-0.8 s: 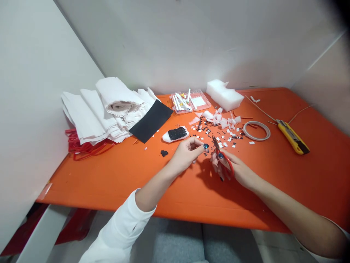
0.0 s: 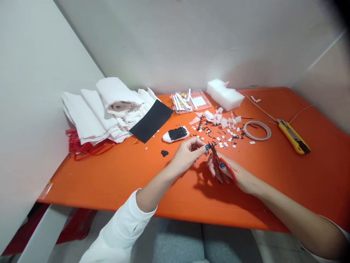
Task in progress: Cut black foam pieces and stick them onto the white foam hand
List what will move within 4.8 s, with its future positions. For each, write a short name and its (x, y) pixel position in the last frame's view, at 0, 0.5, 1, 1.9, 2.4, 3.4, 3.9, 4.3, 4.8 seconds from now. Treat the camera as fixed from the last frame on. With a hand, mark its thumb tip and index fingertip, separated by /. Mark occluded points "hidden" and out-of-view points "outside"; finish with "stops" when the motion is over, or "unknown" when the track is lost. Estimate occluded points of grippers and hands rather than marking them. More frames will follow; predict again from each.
red-handled scissors: (218, 159) (218, 159) (217, 158) (221, 151) (217, 157) stops
right hand: (217, 164)/(212, 168) (217, 163)/(212, 169) (214, 161)/(213, 169) (216, 154)/(216, 162) (214, 157)/(213, 166) (215, 159)/(212, 167) (214, 160)/(213, 167) (213, 161)/(211, 167) (214, 162)/(210, 168)

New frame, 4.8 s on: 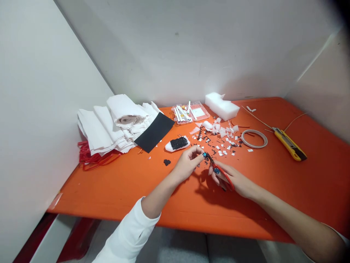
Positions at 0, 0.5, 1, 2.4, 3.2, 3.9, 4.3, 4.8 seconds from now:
small black foam piece: (206, 161) (206, 161) (206, 161) (206, 161) (189, 162) (189, 162) (189, 163) (194, 169)
left hand: (207, 156)/(204, 157) (207, 156)/(204, 158) (207, 157)/(204, 159) (160, 160)/(162, 162) (190, 162)/(189, 161) (187, 162)/(188, 161) stops

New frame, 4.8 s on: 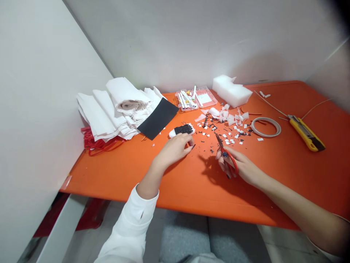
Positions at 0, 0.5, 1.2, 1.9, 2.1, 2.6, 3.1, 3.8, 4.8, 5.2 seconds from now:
red-handled scissors: (224, 150) (230, 146) (230, 147) (223, 152) (222, 153) (222, 153) (223, 153) (223, 152) (226, 147) (232, 146)
small black foam piece: (199, 156) (205, 163) (205, 164) (205, 160) (203, 158) (204, 158) (203, 155) (203, 155) (213, 151) (218, 152)
left hand: (191, 147)/(193, 148) (210, 156)/(210, 157) (203, 161)/(204, 161) (204, 161)/(204, 158) (201, 153)/(202, 152) (204, 159)/(202, 158) (204, 157)/(201, 154) (203, 156)/(202, 155) (212, 152)/(210, 154) (217, 152)/(213, 153)
right hand: (220, 154)/(220, 161) (219, 154)/(221, 151) (221, 151)/(222, 149) (219, 154)/(219, 160) (218, 155)/(216, 161) (218, 155)/(220, 164) (218, 155)/(218, 161) (218, 155)/(218, 161) (217, 154)/(220, 152) (219, 152)/(223, 147)

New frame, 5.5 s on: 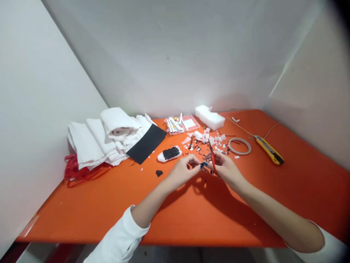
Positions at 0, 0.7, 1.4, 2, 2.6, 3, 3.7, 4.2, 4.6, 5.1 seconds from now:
red-handled scissors: (213, 157) (203, 161) (198, 170) (199, 168) (207, 161) (205, 163) (200, 170) stops
small black foam piece: (205, 164) (190, 155) (192, 158) (192, 158) (198, 166) (193, 163) (194, 161) stops
left hand: (202, 164)/(200, 167) (191, 157)/(191, 162) (193, 161)/(193, 169) (193, 160)/(194, 169) (195, 170)/(191, 176) (192, 164)/(191, 169) (194, 163)/(193, 168) (192, 161)/(192, 167) stops
right hand: (203, 162)/(207, 159) (199, 161)/(200, 169) (196, 171)/(196, 180) (196, 169)/(196, 178) (198, 166)/(202, 163) (199, 165)/(201, 166) (198, 170)/(198, 183) (198, 172)/(198, 182) stops

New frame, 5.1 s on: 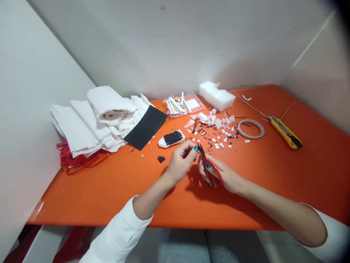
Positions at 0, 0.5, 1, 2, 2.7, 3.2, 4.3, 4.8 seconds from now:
red-handled scissors: (206, 159) (206, 160) (207, 160) (207, 158) (219, 147) (220, 147) (210, 158) (209, 157)
small black foam piece: (198, 147) (199, 148) (198, 148) (197, 147) (204, 153) (205, 153) (199, 148) (198, 147)
left hand: (198, 148)/(197, 154) (198, 149)/(198, 156) (197, 149)/(197, 156) (198, 147)/(198, 154) (203, 153)/(200, 157) (204, 155)/(201, 158) (199, 150)/(197, 154) (197, 148)/(196, 152)
right hand: (204, 164)/(204, 171) (205, 164)/(204, 174) (204, 164)/(204, 173) (205, 160)/(203, 171) (205, 157)/(210, 152) (206, 155)/(211, 152) (208, 161)/(206, 169) (208, 161)/(206, 170)

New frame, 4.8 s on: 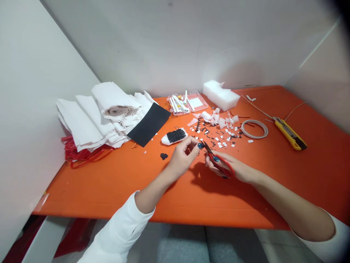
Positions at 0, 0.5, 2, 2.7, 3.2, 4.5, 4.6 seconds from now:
red-handled scissors: (213, 155) (212, 157) (210, 157) (211, 158) (216, 150) (225, 142) (223, 143)
small black foam piece: (202, 145) (201, 145) (201, 144) (201, 145) (203, 145) (207, 149) (205, 146)
left hand: (201, 145)/(199, 150) (200, 146)/(197, 151) (199, 145)/(198, 150) (200, 145)/(199, 150) (201, 146)/(200, 150) (207, 152)/(206, 156) (206, 149)/(206, 155)
right hand: (211, 158)/(209, 167) (212, 159)/(209, 169) (207, 160)/(209, 168) (211, 161)/(210, 170) (215, 150)/(211, 159) (216, 146)/(215, 148) (219, 146)/(212, 151)

